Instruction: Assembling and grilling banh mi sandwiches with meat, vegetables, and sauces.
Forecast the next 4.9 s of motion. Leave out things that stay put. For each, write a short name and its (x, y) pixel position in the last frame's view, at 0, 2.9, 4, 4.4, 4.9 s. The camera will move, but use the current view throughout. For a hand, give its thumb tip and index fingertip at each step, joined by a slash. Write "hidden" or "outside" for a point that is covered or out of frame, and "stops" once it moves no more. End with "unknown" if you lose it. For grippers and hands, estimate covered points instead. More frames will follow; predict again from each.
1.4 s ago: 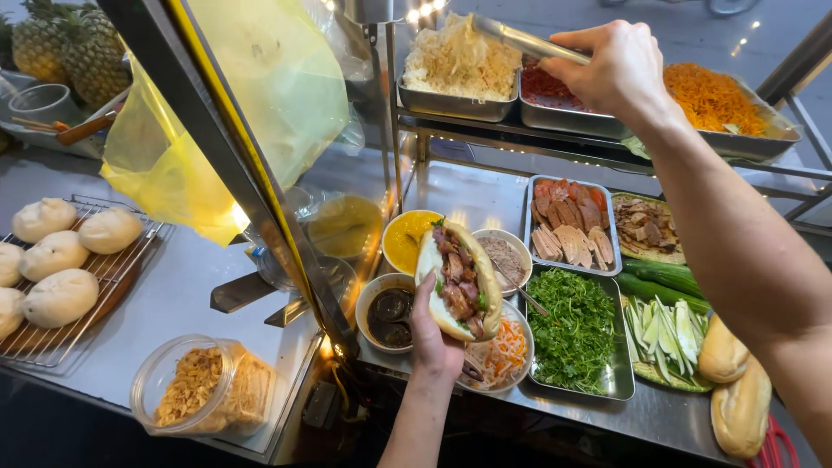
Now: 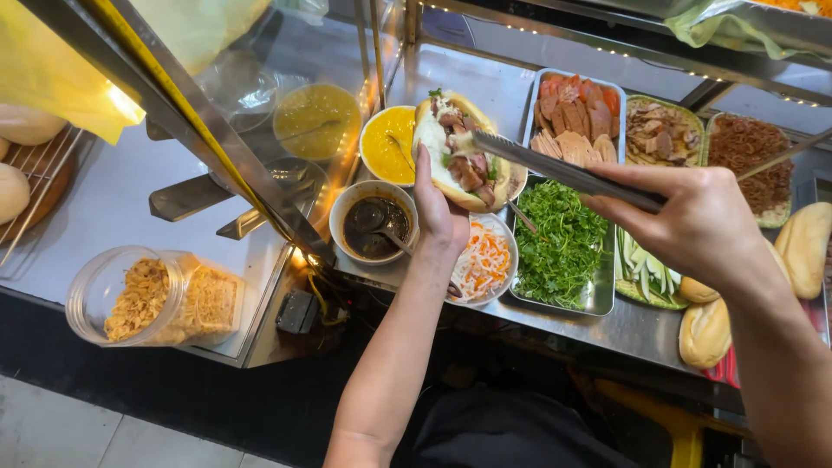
filled banh mi sandwich: (462, 152) (473, 198) (421, 291) (402, 277) (416, 260)
metal tongs: (569, 174) (460, 183) (541, 238) (544, 261) (574, 258)
left hand: (422, 148)/(443, 127) (427, 210)/(436, 189) (380, 305)/(393, 262) (364, 291)/(374, 256) (375, 270)/(388, 243)
right hand: (600, 207)/(596, 169) (483, 225)/(464, 185) (565, 247)/(554, 221) (565, 277)/(557, 243) (596, 278)/(583, 240)

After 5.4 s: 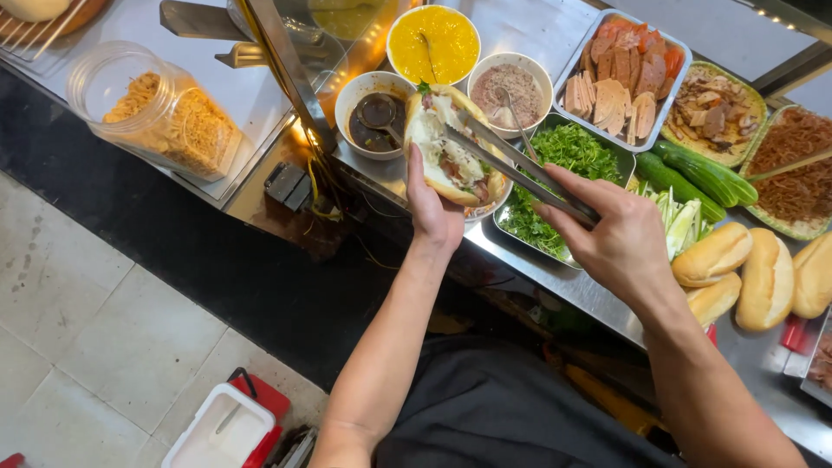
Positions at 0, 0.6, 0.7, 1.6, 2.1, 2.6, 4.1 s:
filled banh mi sandwich: (454, 146) (469, 147) (463, 146) (479, 183) (422, 196) (342, 210) (370, 80)
metal tongs: (523, 166) (536, 163) (549, 174) (532, 223) (581, 226) (577, 219) (577, 219)
small sauce ladle with dark red handle: (403, 131) (403, 131) (403, 131) (403, 131) (391, 133) (382, 135) (474, 124)
left hand: (406, 137)/(432, 124) (433, 148)/(456, 127) (424, 147)/(449, 125) (460, 205)/(466, 178) (413, 245)/(398, 192) (326, 265)/(323, 201) (355, 131)/(361, 68)
right hand: (540, 211)/(543, 170) (558, 209)/(563, 167) (569, 220)/(573, 181) (547, 268)/(556, 232) (574, 256)/(596, 237) (423, 161)/(437, 148) (575, 164)/(571, 153)

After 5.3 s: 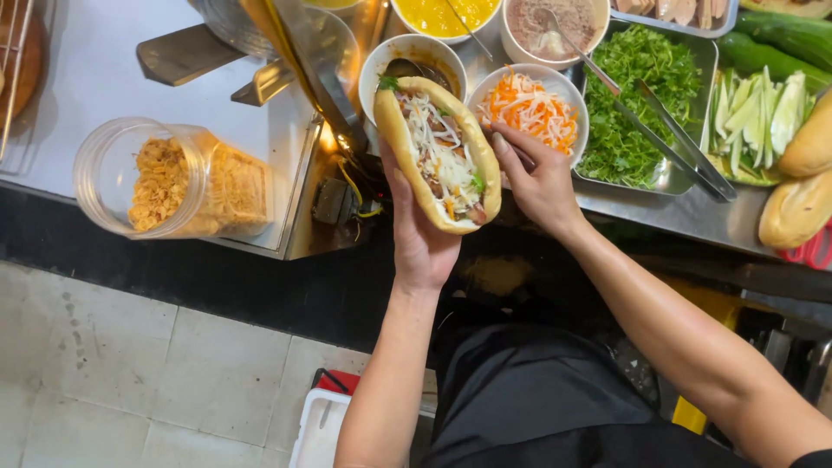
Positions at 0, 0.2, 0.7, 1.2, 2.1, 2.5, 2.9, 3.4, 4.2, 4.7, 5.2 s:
filled banh mi sandwich: (437, 153) (503, 148) outside outside (794, 459) hidden hidden hidden hidden hidden hidden
split baguette sandwich with chili sauce: (811, 138) (811, 138) (811, 138) (811, 138) (811, 138) (811, 138) (811, 138) (811, 138) (807, 161) outside (764, 164)
small sauce ladle with dark red handle: (413, 70) (426, 143) stops
steel sandwich press lid with handle: hidden hidden (769, 428) (769, 428) outside outside outside outside stops
left hand: (398, 168)/(388, 128) (495, 169)/(467, 125) outside (816, 409)/(816, 397) outside (816, 441)/(812, 433) outside outside (757, 155)/(745, 132) (800, 159)/(779, 134) (708, 201)/(706, 172)
right hand: (499, 149)/(495, 127) (551, 194)/(569, 132) (793, 334)/outside outside (790, 464)/(779, 463) (731, 465)/outside (793, 457)/(777, 449) outside (799, 291)/(778, 278) (810, 196)/(801, 180) (730, 176)/(733, 123)

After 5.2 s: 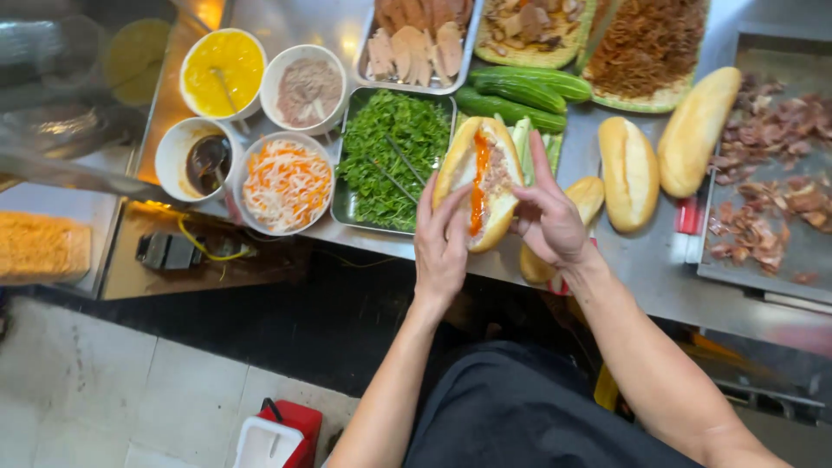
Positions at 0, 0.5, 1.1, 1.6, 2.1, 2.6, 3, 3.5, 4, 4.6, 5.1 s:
split baguette sandwich with chili sauce: (478, 182) (371, 206) (396, 169) (400, 161) (407, 158) (412, 159) (407, 150) (406, 165) (397, 173) (411, 158) (455, 167)
metal tongs: (400, 175) (443, 168) (472, 150) (473, 150) (459, 153) (448, 153) (447, 178) (450, 163) (455, 138) (461, 177) (567, 192)
bunch of cilantro: hidden hidden hidden hidden (368, 113) (369, 137) (384, 148) (385, 167) (375, 174) (395, 163) (442, 167)
left hand: (464, 218)/(468, 189) (385, 251)/(334, 203) (403, 212)/(355, 158) (405, 196)/(357, 148) (420, 198)/(357, 144) (431, 203)/(355, 153) (430, 195)/(350, 145) (429, 211)/(347, 158) (415, 219)/(337, 168) (432, 205)/(352, 147) (469, 215)/(405, 144)
right hand: (518, 192)/(536, 136) (452, 206)/(469, 182) (483, 185)/(481, 151) (481, 189)/(478, 153) (468, 196)/(464, 161) (455, 197)/(457, 159) (458, 223)/(459, 179) (461, 205)/(459, 164) (455, 182)/(461, 143) (469, 219)/(482, 182) (569, 234)/(584, 205)

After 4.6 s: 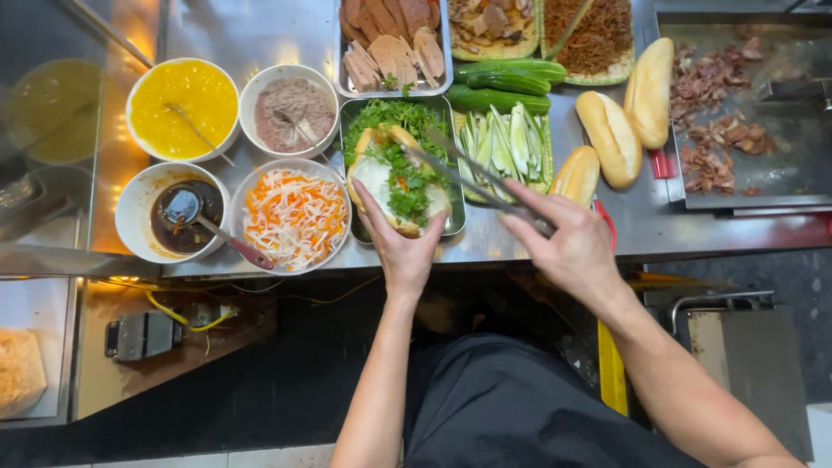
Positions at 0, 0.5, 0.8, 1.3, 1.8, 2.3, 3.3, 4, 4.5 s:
split baguette sandwich with chili sauce: (398, 181) (443, 177) (469, 158) (549, 151) (668, 148) (688, 134) (690, 123) (693, 126) (651, 119)
metal tongs: (478, 182) (563, 176) (530, 181) (623, 200) (754, 166) (780, 161) (769, 154) (754, 161) (755, 141)
bunch of cilantro: (404, 185) (449, 179) (472, 161) (549, 169) (667, 168) (687, 151) (687, 144) (688, 152) (648, 141)
cucumber slice: hidden (519, 123) (478, 113) (553, 135) (673, 135) (697, 123) hidden hidden hidden
left hand: (449, 218)/(356, 178) (486, 218)/(406, 165) (502, 206)/(433, 147) (565, 212)/(510, 137) (684, 208)/(625, 134) (701, 188)/(662, 111) (695, 183)/(662, 103) (700, 184)/(660, 105) (664, 172)/(617, 100)
right hand: (506, 218)/(511, 180) (578, 211)/(582, 183) (544, 227)/(553, 195) (633, 239)/(656, 202) (750, 191)/(765, 180) (781, 193)/(792, 174) (773, 194)/(782, 168) (765, 197)/(781, 166) (748, 180)/(762, 155)

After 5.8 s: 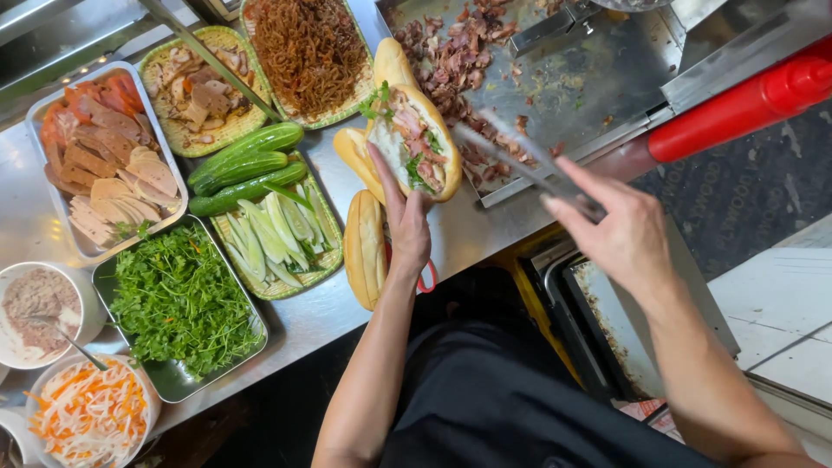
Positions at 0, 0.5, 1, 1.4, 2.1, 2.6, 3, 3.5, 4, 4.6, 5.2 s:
split baguette sandwich with chili sauce: (413, 143) (434, 145) (430, 148) (432, 149) (448, 144) (454, 159) (461, 193) (341, 290) (177, 382) outside outside
metal tongs: (530, 162) (583, 160) (577, 157) (573, 154) (579, 169) (518, 183) (462, 91) (300, 206) (199, 434) outside outside
bunch of cilantro: (416, 169) (436, 170) (430, 173) (433, 172) (446, 168) hidden hidden hidden hidden hidden hidden
left hand: (425, 202)/(366, 144) (439, 199)/(399, 139) (437, 204)/(393, 147) (436, 203)/(392, 144) (448, 198)/(412, 133) (455, 227)/(414, 154) (477, 270)/(403, 197) (326, 307)/(325, 281) (127, 434)/(165, 380) outside outside
right hand: (551, 206)/(556, 162) (603, 199)/(607, 167) (592, 194)/(603, 162) (586, 190)/(591, 159) (617, 210)/(601, 173) (551, 229)/(546, 176) (497, 156)/(467, 146) (359, 255)/(352, 227) outside/(223, 432) outside outside

